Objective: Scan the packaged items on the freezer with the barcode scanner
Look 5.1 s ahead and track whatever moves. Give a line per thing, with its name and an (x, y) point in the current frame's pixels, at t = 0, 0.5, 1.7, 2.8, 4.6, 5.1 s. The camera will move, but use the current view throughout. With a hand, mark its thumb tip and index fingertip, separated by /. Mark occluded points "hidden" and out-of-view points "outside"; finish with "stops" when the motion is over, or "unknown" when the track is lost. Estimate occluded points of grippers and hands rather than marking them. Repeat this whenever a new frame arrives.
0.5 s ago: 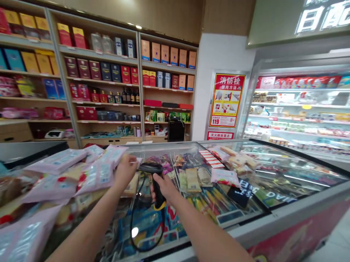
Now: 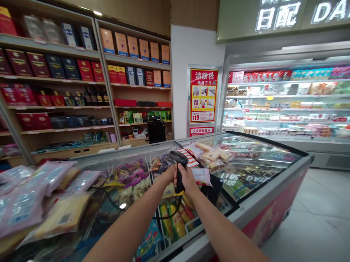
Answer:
black and yellow barcode scanner: (179, 169) (185, 167) (170, 180) hidden (183, 164) (185, 163)
pink snack packet: (201, 175) (201, 175) (149, 162) (135, 167) hidden hidden
right hand: (177, 163)/(176, 170) (184, 160)/(182, 166) (165, 170)/(166, 177) unknown

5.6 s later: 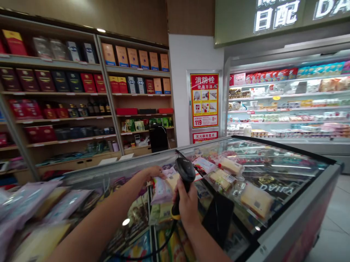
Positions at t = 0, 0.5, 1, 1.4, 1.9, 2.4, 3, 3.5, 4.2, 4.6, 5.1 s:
black and yellow barcode scanner: (182, 182) (175, 189) (180, 189) (177, 188) (173, 190) (162, 208) (162, 209) (120, 222) (70, 249) (155, 201) (173, 192)
clear packet of yellow cake: (173, 180) (161, 219) (156, 226) (126, 201) (152, 192) (130, 195) (130, 196) (78, 206) outside outside outside
pink snack packet: (161, 189) (143, 203) (140, 208) (163, 206) (163, 206) (163, 206) (163, 206) (163, 206) (163, 206) (163, 206) (152, 195)
pink snack packet: hidden (166, 186) (167, 188) (194, 185) stops
left hand: (168, 179)/(167, 175) (158, 205)/(144, 219) (146, 212)/(148, 215) (120, 192)/(124, 193) (153, 196)/(148, 191) (127, 198)/(127, 195) (127, 198)/(128, 195) (76, 206)/(79, 204) (11, 236)/(26, 224) (154, 198)/(151, 196) unknown
right hand: (177, 178)/(177, 186) (172, 183)/(174, 192) (177, 181)/(178, 187) (175, 181)/(176, 191) (169, 185)/(171, 195) (152, 204)/(159, 207) (151, 203)/(157, 209) (107, 215)/(117, 218) (51, 241)/(71, 241) (145, 194)/(150, 201) (166, 185)/(168, 189)

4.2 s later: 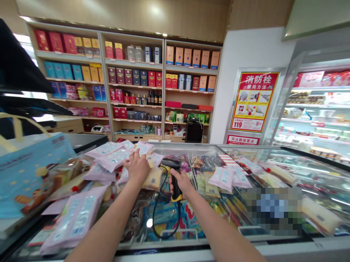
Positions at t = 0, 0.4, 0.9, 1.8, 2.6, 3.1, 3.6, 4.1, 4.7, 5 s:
black and yellow barcode scanner: (174, 177) (216, 172) (229, 171) (222, 178) (205, 178) (176, 188) (209, 176) (239, 170) (229, 178) (228, 179)
clear packet of yellow cake: (142, 182) (115, 206) stops
pink snack packet: (222, 178) (222, 178) (213, 168) (201, 156) (160, 162) (142, 175) (151, 185) stops
pink snack packet: (238, 177) (238, 177) (238, 177) (238, 177) (238, 177) (238, 177) (238, 177) (221, 165) (203, 154) (206, 154)
left hand: (145, 161)/(146, 158) (207, 172)/(204, 170) unknown
right hand: (169, 168)/(170, 174) (212, 164)/(211, 171) (226, 164)/(223, 168) (215, 171)/(217, 176) (199, 172)/(201, 177) (170, 181)/(173, 185) (206, 169)/(205, 174) (236, 163)/(234, 169) (225, 169)/(224, 175) (223, 170)/(223, 177)

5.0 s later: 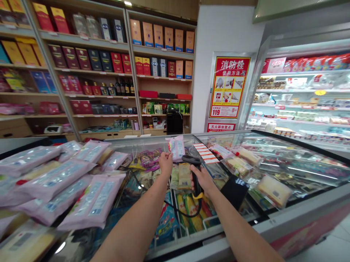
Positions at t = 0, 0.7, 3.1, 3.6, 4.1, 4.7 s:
black and yellow barcode scanner: (195, 173) (195, 174) (190, 160) (192, 161) (195, 161) (185, 174)
pink snack packet: (177, 148) (178, 149) (99, 198) stops
clear packet of pale yellow bread: (239, 165) (239, 165) (239, 165) (212, 165) (184, 164) (158, 159)
left hand: (170, 154)/(169, 156) (172, 154)/(171, 157) (216, 150)/(213, 147) unknown
right hand: (189, 165)/(191, 171) (189, 165)/(191, 171) (181, 157)/(184, 160) (188, 153)/(188, 157) (192, 152)/(192, 158) (175, 166)/(180, 172)

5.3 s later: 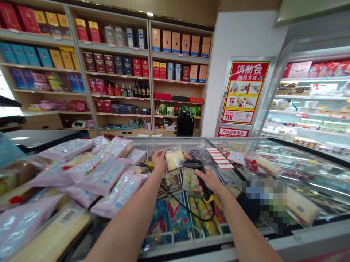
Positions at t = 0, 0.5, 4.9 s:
clear packet of pale yellow bread: (174, 159) (172, 160) (128, 173)

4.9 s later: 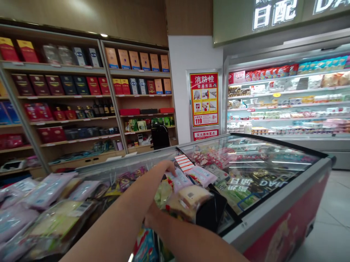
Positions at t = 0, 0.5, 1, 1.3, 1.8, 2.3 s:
black and yellow barcode scanner: hidden (149, 194) (155, 193) (151, 193) (148, 202) (147, 204)
pink snack packet: hidden (143, 151) (134, 192) (126, 178) (129, 179) (130, 180)

